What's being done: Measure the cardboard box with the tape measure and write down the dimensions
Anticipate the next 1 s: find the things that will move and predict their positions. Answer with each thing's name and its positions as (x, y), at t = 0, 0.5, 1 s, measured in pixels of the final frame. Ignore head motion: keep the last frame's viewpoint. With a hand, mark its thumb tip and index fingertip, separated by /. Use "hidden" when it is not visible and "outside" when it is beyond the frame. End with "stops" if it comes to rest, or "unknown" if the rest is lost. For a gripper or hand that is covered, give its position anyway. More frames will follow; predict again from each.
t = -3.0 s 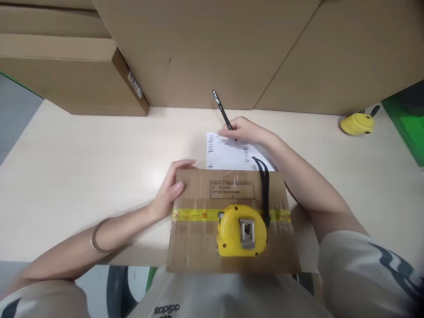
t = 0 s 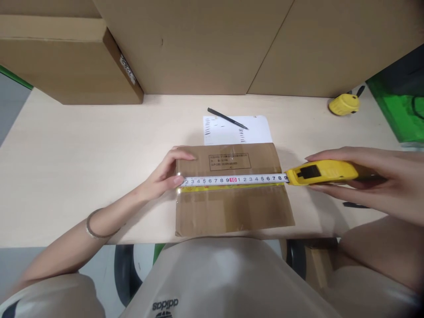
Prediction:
yellow tape measure with metal clip: hidden (179, 187) (277, 233)

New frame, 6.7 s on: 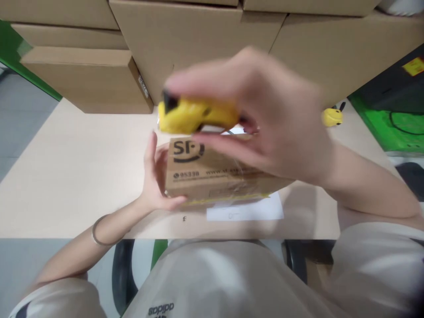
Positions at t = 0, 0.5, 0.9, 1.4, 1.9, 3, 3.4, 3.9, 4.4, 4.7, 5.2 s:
small cardboard box with yellow tape: (224, 171) (226, 192) (225, 190) (224, 188) (223, 187) (221, 184) (221, 184) (222, 186) (223, 187) (222, 186) (221, 184)
yellow tape measure with metal clip: (199, 115) (231, 186) (228, 182) stops
black pen: hidden (220, 125) (220, 125) (212, 112) (234, 114) (229, 111) stops
left hand: (187, 206)/(155, 135) (184, 160)/(184, 161) (187, 160)/(190, 156) stops
right hand: (195, 132)/(172, 102) (222, 189)/(216, 176) (231, 125)/(239, 134) (216, 123)/(221, 133) (205, 131)/(218, 128) stops

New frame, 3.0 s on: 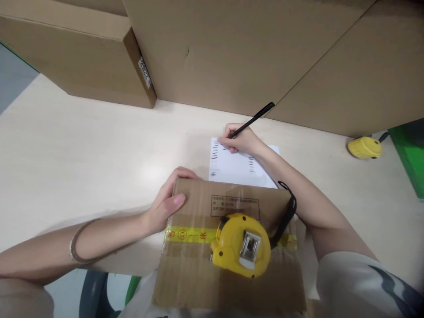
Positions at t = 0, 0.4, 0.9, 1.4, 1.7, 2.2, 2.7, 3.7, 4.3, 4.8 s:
yellow tape measure with metal clip: (242, 246) (242, 246) (242, 246) (242, 246) (242, 246) (242, 246) (242, 246) (242, 246) (242, 246) (230, 231)
black pen: (250, 123) (250, 121) (249, 120) (248, 119) (248, 118) (250, 120) (250, 122) (239, 140) (247, 154) (247, 154)
left hand: (187, 195)/(197, 184) (186, 195)/(197, 183) (184, 195)/(195, 183) (183, 194)/(194, 182) (184, 195)/(195, 183) (186, 195)/(197, 183) (185, 196)/(198, 183) (180, 195)/(189, 172) (153, 192)/(194, 197) (154, 193)/(194, 199)
right hand: (217, 143)/(229, 140) (215, 142)/(229, 139) (215, 142)/(229, 139) (217, 144)/(230, 139) (215, 143)/(230, 140) (216, 144)/(229, 140) (216, 144)/(229, 140) (240, 153)/(259, 158) (235, 261)/(230, 208) (214, 235)/(206, 195)

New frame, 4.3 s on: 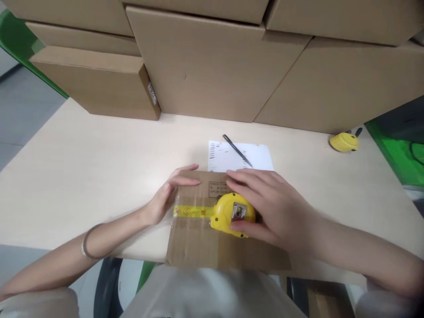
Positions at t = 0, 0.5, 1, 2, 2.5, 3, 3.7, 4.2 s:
yellow tape measure with metal clip: (233, 215) (221, 194) (183, 212) (313, 216) (207, 210) (234, 224) (273, 243) (255, 153)
left hand: (163, 180)/(195, 184) (165, 179)/(195, 188) (160, 183)/(193, 188) (178, 201)/(191, 185) (171, 196)/(191, 183) (203, 278)/(218, 233) outside/(262, 277) outside/(260, 267)
right hand: (228, 224)/(224, 190) (209, 198)/(203, 175) (178, 216)/(164, 207) (295, 218)/(288, 207) (203, 215)/(188, 196) unknown

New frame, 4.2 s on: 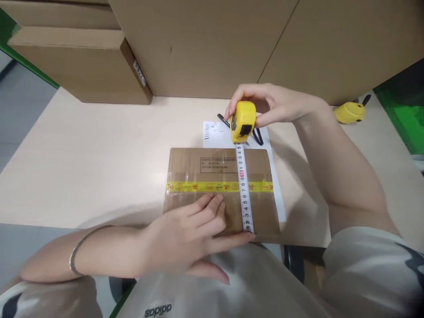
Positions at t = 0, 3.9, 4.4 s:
yellow tape measure with metal clip: (243, 122) hidden (236, 179)

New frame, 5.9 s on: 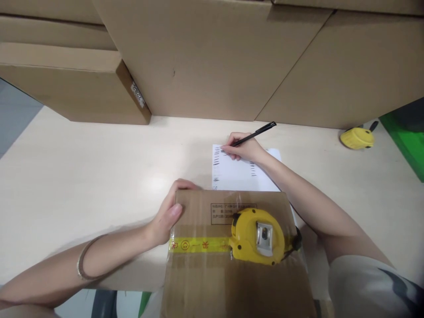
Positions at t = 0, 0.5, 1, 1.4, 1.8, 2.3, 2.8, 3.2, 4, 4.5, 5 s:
yellow tape measure with metal clip: (258, 237) (258, 237) (258, 237) (258, 237) (258, 237) (258, 237) (258, 237) (258, 237) (258, 237) (258, 237) (262, 247)
black pen: (250, 137) (251, 137) (250, 137) (252, 138) (253, 136) (252, 136) (252, 136) (248, 134) (240, 124) (238, 151) (238, 151)
left hand: (177, 204)/(195, 192) (177, 206)/(197, 192) (177, 206)/(197, 192) (177, 207)/(197, 192) (177, 207)/(196, 192) (178, 206)/(197, 193) (174, 206)/(196, 193) (174, 206)/(195, 193) (175, 205)/(195, 192) (179, 202)/(195, 192) (183, 207)/(197, 202)
right hand: (215, 150)/(229, 149) (216, 150)/(229, 149) (217, 152)/(229, 150) (218, 153)/(230, 150) (219, 152)/(232, 150) (218, 152)/(229, 150) (219, 153)/(233, 150) (221, 153)/(233, 151) (225, 151)/(238, 152) (247, 149)/(250, 153) (261, 272)/(251, 222)

